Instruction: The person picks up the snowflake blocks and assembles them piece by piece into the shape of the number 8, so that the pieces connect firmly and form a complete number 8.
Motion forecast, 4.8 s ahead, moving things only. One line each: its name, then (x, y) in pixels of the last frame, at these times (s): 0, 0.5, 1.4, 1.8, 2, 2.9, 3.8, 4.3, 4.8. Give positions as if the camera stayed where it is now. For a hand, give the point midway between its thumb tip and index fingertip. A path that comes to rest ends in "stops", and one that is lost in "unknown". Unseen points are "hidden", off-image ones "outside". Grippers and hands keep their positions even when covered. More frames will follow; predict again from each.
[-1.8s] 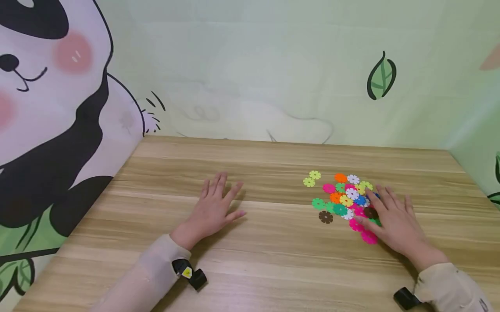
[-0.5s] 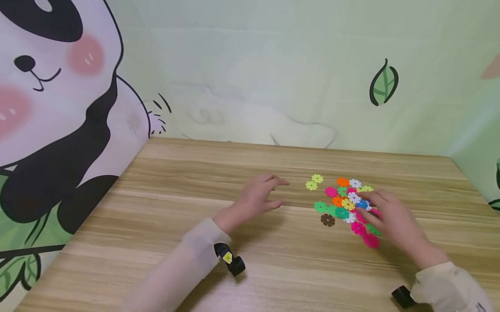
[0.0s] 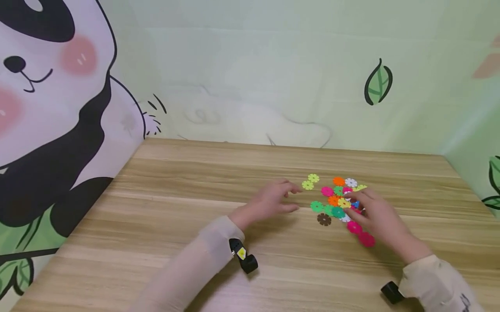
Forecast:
light green snowflake block: (317, 206) (317, 206) (316, 207) (315, 205) (314, 204) (304, 207) (299, 214) stops
teal green snowflake block: (337, 212) (337, 212) (338, 212) (339, 212) (339, 211) (331, 211) (312, 216) stops
left hand: (294, 197) (306, 201) (310, 203) (310, 203) (309, 202) (298, 205) (293, 210) stops
right hand: (334, 202) (329, 203) (327, 208) (328, 207) (328, 206) (324, 206) (306, 213) stops

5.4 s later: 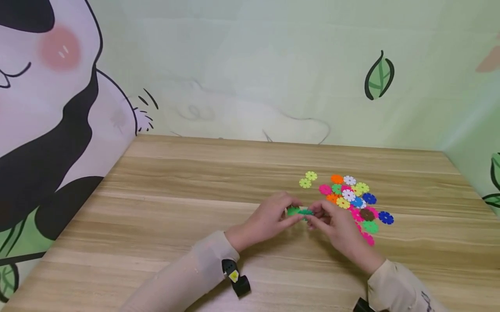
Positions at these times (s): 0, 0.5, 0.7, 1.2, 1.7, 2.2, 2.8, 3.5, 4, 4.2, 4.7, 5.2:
light green snowflake block: (293, 211) (288, 215) (287, 215) (285, 215) (286, 215) (288, 216) (289, 218) (289, 220) (286, 221) (286, 221) (284, 217) (282, 216)
teal green snowflake block: (305, 212) (302, 215) (300, 215) (299, 214) (298, 215) (302, 217) (304, 218) (298, 218) (292, 218) (291, 217) (289, 215) (287, 214)
brown snowflake block: (322, 219) (322, 219) (322, 219) (321, 217) (323, 217) (315, 215) (311, 217) (305, 217) (302, 217) (300, 217) (298, 214) (296, 213)
right hand: (299, 211) (304, 211) (311, 209) (312, 214) (314, 212) (310, 209) (303, 211) (299, 208) (299, 204) (312, 196) (340, 189) (340, 192)

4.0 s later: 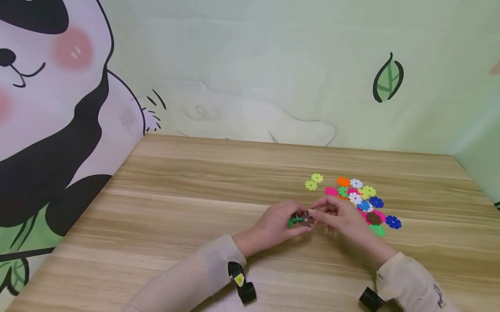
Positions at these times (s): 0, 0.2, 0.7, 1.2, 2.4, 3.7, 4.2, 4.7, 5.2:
light green snowflake block: (291, 223) (291, 222) (289, 219) (287, 218) (285, 215) hidden (284, 243) (285, 240) (284, 238)
teal green snowflake block: (298, 220) (296, 219) (294, 216) (293, 215) (291, 211) hidden (288, 234) (287, 230) (285, 228)
brown snowflake block: (307, 219) (305, 219) (303, 216) (301, 215) (299, 210) hidden hidden hidden hidden
white snowflake block: (355, 198) (355, 198) (355, 198) (357, 197) (314, 212) (310, 211) (305, 214) (298, 209) (295, 207)
left hand: (301, 216) (300, 214) (298, 212) (296, 211) (295, 206) (296, 203) (297, 212) (293, 207) (291, 205)
right hand: (304, 206) (318, 198) (346, 192) (346, 195) (309, 209) (302, 210) (300, 213) (320, 204) (321, 207)

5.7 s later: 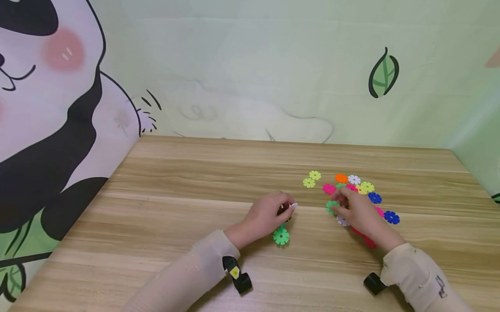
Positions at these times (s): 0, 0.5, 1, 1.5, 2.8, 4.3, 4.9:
light green snowflake block: (281, 237) (283, 239) (284, 242) (280, 242) (281, 244) (274, 244) (273, 242)
white snowflake block: (293, 205) (296, 208) (301, 211) (300, 214) hidden (286, 214) (285, 213)
light green snowflake block: (332, 207) (324, 204) (312, 211) (308, 214) (305, 215) (294, 212) (293, 211)
left hand: (289, 203) (290, 206) (294, 211) (294, 212) (294, 213) (292, 209) (290, 207)
right hand: (321, 201) (315, 200) (306, 203) (301, 206) (298, 205) (339, 186) (342, 187)

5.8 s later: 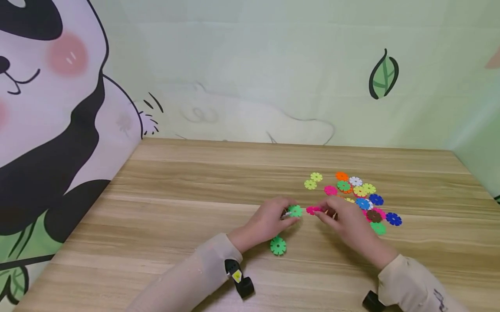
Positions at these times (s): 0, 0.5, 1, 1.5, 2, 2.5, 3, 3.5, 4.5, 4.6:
light green snowflake block: (278, 246) (280, 248) (281, 252) (289, 259) (299, 262) (299, 262) (294, 261) (292, 260) (289, 260) (288, 260)
teal green snowflake block: hidden (280, 238) (281, 241) (286, 246) (291, 251) (290, 251) (286, 249) (284, 248) stops
white snowflake block: (287, 215) (289, 216) (288, 222) (288, 227) (287, 232) stops
light green snowflake block: (295, 211) (298, 213) (297, 214) (292, 214) (290, 219) (289, 218) stops
pink snowflake block: (312, 210) (308, 213) (308, 214) (308, 211) (299, 213) stops
orange snowflake block: (338, 199) (338, 199) (338, 199) (338, 199) (338, 199) (338, 199) (338, 199) (337, 198) (311, 212) (311, 212)
right hand: (309, 208) (304, 212) (302, 213) (300, 211) (305, 205) (327, 195) (328, 196) (329, 194) (303, 204) (302, 204)

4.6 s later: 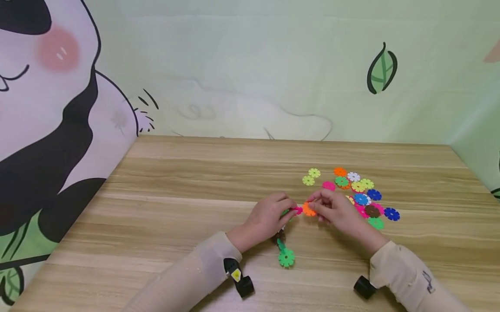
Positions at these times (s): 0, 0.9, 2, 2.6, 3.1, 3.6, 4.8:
pink snowflake block: (298, 210) (296, 210) (290, 214) (287, 213) stops
orange snowflake block: (309, 209) (304, 210) (300, 211) (296, 210) stops
pink snowflake block: (329, 185) (329, 185) hidden (327, 185) (328, 186) (325, 188) (305, 210)
right hand: (300, 201) (295, 201) (306, 192) (318, 184) (318, 185) (318, 187) (299, 210)

